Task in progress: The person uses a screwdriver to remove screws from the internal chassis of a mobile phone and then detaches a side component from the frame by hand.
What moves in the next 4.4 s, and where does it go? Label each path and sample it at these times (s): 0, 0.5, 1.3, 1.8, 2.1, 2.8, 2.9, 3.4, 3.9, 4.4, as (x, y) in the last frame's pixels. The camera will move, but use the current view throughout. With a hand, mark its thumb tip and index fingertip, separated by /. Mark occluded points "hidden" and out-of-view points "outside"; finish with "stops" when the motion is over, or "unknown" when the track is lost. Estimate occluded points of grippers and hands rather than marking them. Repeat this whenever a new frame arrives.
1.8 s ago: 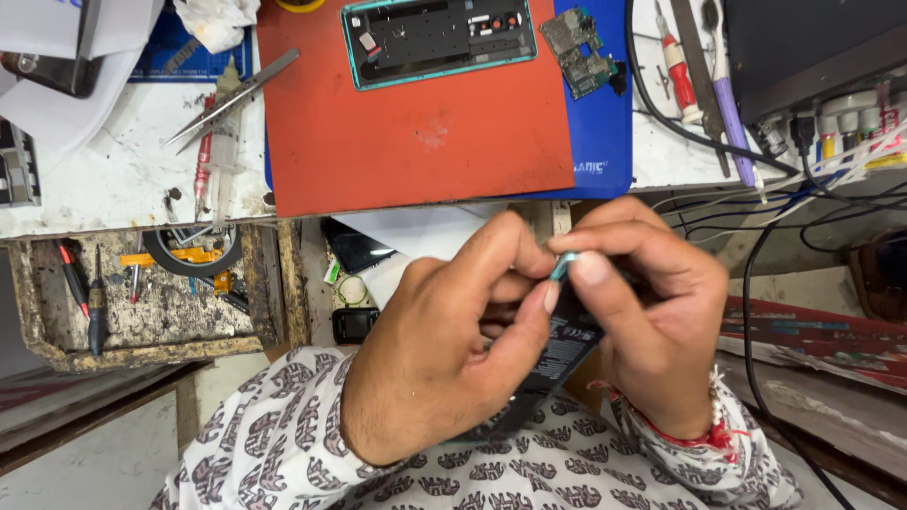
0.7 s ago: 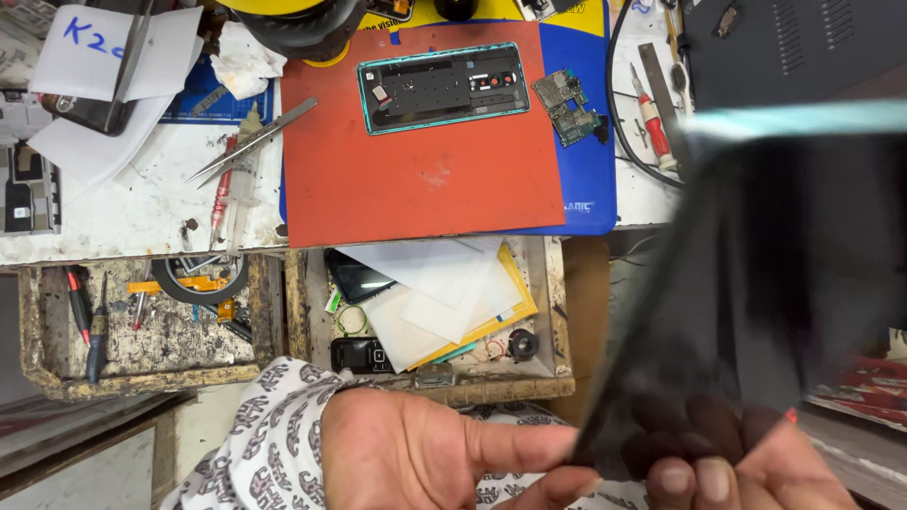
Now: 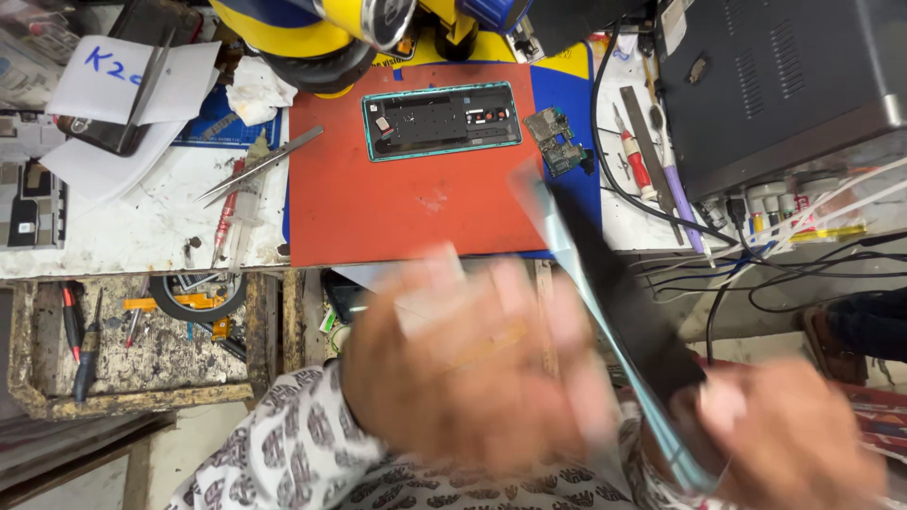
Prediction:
opened teal phone with battery: (624, 326) (490, 229) (479, 218) (477, 215) (460, 220) stops
red and white precision screwdriver: (633, 156) (633, 156) (633, 156) (633, 156) (633, 156) (645, 240) (642, 246) (667, 258) (678, 400) (639, 400)
left hand: (534, 378)/(540, 348) (462, 250)/(458, 194) (451, 235)/(452, 179) (500, 229)/(556, 185) (498, 246)/(522, 162) (465, 178)/(444, 136) (441, 130)/(433, 118) (440, 120)/(440, 104) (528, 369)/(539, 342) (519, 359)/(525, 334)
right hand: (720, 409)/(731, 376) (556, 232)/(573, 213) (558, 201)/(547, 194) (561, 198)/(547, 187) (650, 159)/(666, 145) (640, 252)/(671, 257) (637, 262)/(666, 266) (676, 267)/(725, 239) (850, 394)/(669, 365) (611, 387)/(682, 368)

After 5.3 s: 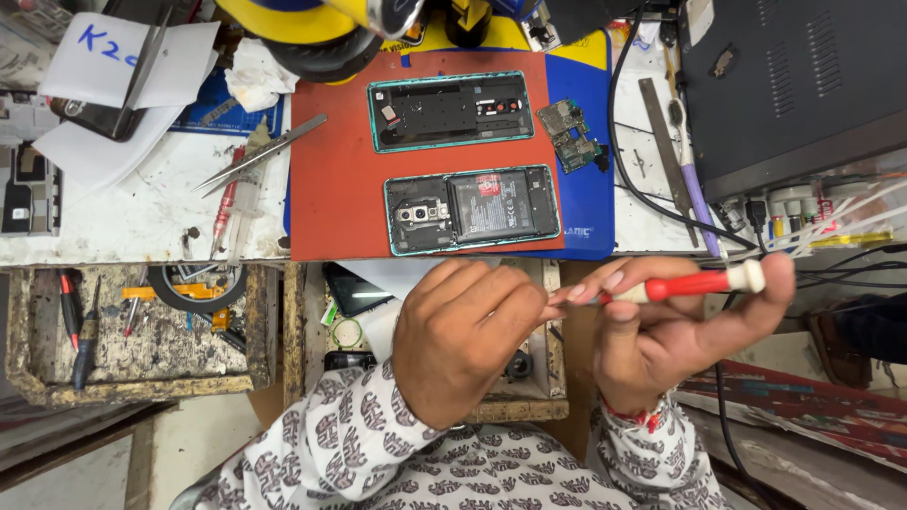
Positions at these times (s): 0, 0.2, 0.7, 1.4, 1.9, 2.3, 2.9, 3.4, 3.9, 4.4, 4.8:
red and white precision screwdriver: (658, 289) (670, 241) (674, 169) (650, 125) (614, 127) (597, 133) (599, 119) (591, 117) (570, 131) (595, 136) (631, 131)
left hand: (557, 318)/(529, 307) (574, 286)/(542, 261) (576, 208)/(539, 211) (538, 261)/(539, 182) (534, 261)/(539, 192) (535, 259)/(539, 191) (535, 259)/(540, 189) (536, 258)/(539, 187) stops
right hand: (617, 286)/(777, 266) (643, 241)/(780, 210) (651, 164)/(773, 144) (624, 133)/(747, 100) (583, 139)/(681, 89) (569, 139)/(637, 86) (576, 132)/(612, 75) (568, 134)/(610, 90) (561, 139)/(610, 85) (571, 150)/(630, 91) (593, 138)/(703, 96)

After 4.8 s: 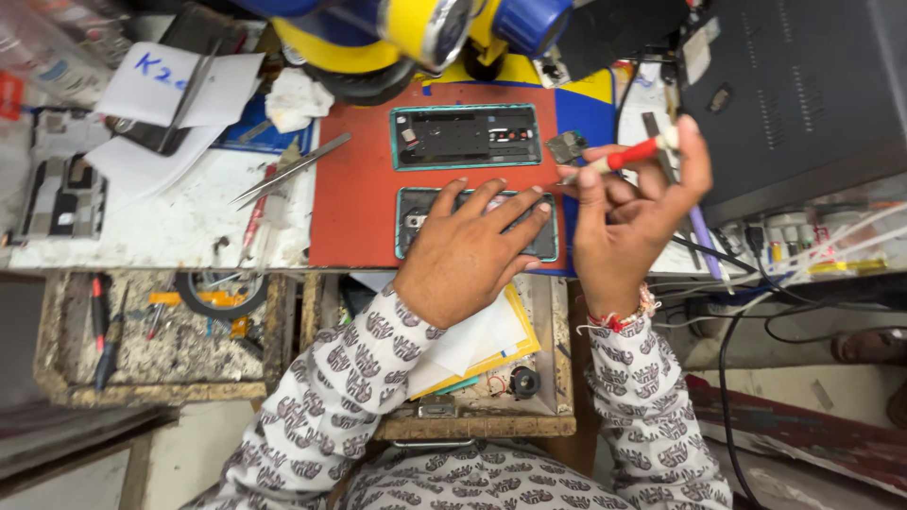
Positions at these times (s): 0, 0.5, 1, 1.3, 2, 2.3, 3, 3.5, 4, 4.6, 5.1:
red and white precision screwdriver: (618, 160) (611, 175) (607, 178) (604, 179) (607, 179) (605, 180) (620, 182) (616, 290) (621, 303) (610, 294) (627, 277)
left hand: (535, 268)/(543, 209) (421, 143)/(408, 127) (440, 139)/(434, 135) (450, 133)/(439, 120) (450, 135)/(448, 131) (454, 134)/(443, 125) (474, 165)/(465, 163) (529, 282)/(530, 271) (525, 289)/(527, 281) (527, 292)/(533, 283) (541, 295)/(524, 266)
right hand: (587, 168)/(680, 133) (584, 188)/(678, 153) (580, 187)/(668, 151) (578, 190)/(663, 150) (580, 191)/(664, 147) (579, 191)/(662, 149) (593, 190)/(688, 156) (585, 282)/(723, 310) (589, 294)/(718, 317) (572, 291)/(688, 287) (590, 271)/(711, 272)

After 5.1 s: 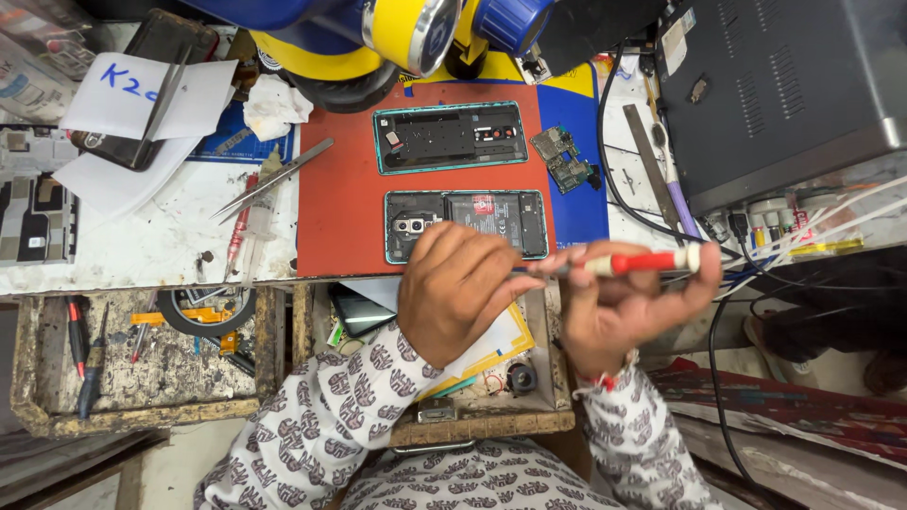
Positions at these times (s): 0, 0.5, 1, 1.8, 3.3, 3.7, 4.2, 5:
red and white precision screwdriver: (618, 264) (555, 169) (553, 176) (568, 155) (570, 149) (570, 151) (568, 152) (559, 158)
left hand: (534, 287)/(515, 259) (544, 298)/(524, 225) stops
right hand: (582, 260)/(701, 254) (543, 184)/(592, 137) (540, 190)/(586, 148) (544, 170)/(616, 118) (546, 166)/(621, 113) (547, 167)/(620, 116) (546, 167)/(619, 115) (543, 174)/(604, 122)

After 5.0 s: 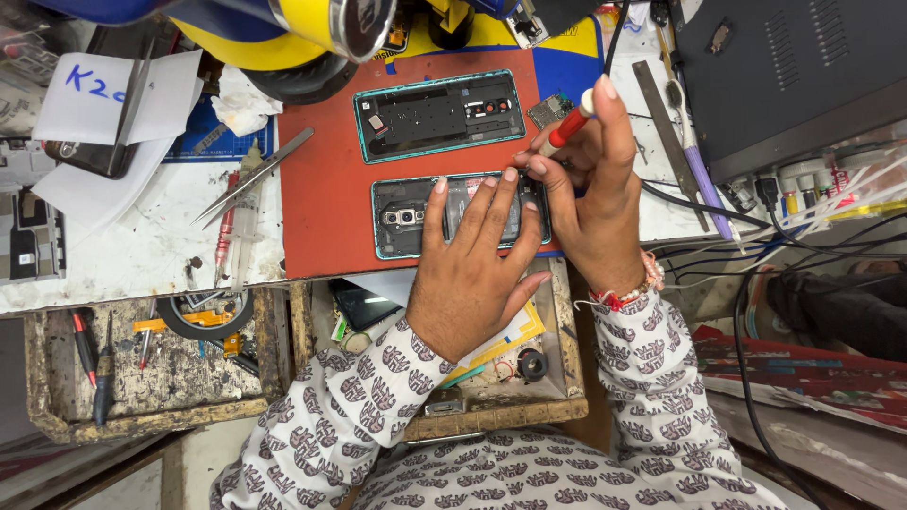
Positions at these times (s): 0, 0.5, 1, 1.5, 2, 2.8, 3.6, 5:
red and white precision screwdriver: (558, 137) (552, 146) (558, 153) (574, 147) (556, 155) (559, 146) (567, 148) (673, 237)
left hand: (545, 280)/(528, 212) (544, 279)/(530, 210) (542, 282)/(528, 212) (536, 280)/(530, 217) (514, 272)/(532, 208) (544, 275)/(515, 222) (427, 135)/(414, 131) (536, 293)/(538, 270)
right hand: (542, 155)/(606, 95) (538, 158)/(587, 109) (541, 159)/(601, 120) (554, 145)/(611, 108) (543, 157)/(586, 123) (539, 155)/(595, 100) (540, 160)/(607, 111) (647, 248)/(780, 232)

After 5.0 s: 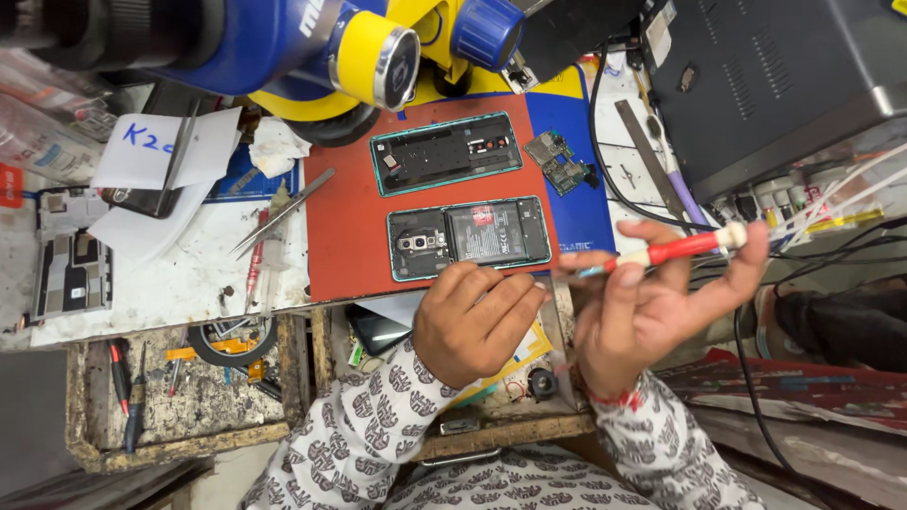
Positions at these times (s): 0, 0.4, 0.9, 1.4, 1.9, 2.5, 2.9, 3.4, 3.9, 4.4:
red and white precision screwdriver: (656, 254) (643, 278) (647, 283) (648, 316) (647, 303) (597, 201) (575, 218) (555, 229) (557, 233) (543, 237)
left hand: (535, 309)/(536, 287) (550, 312)/(534, 295) (547, 316)/(535, 305) (548, 325)/(537, 314) (548, 329)/(541, 314) (517, 268)/(493, 194) (517, 261)/(498, 190) (511, 257)/(504, 195) (514, 284)/(517, 254) (516, 285)/(524, 249)
right hand: (633, 263)/(751, 246) (619, 279)/(733, 266) (622, 287)/(730, 266) (617, 307)/(753, 309) (600, 300)/(740, 293) (572, 215)/(659, 167) (556, 231)/(622, 183) (550, 247)/(588, 213) (559, 236)/(593, 220) (545, 244)/(577, 217)

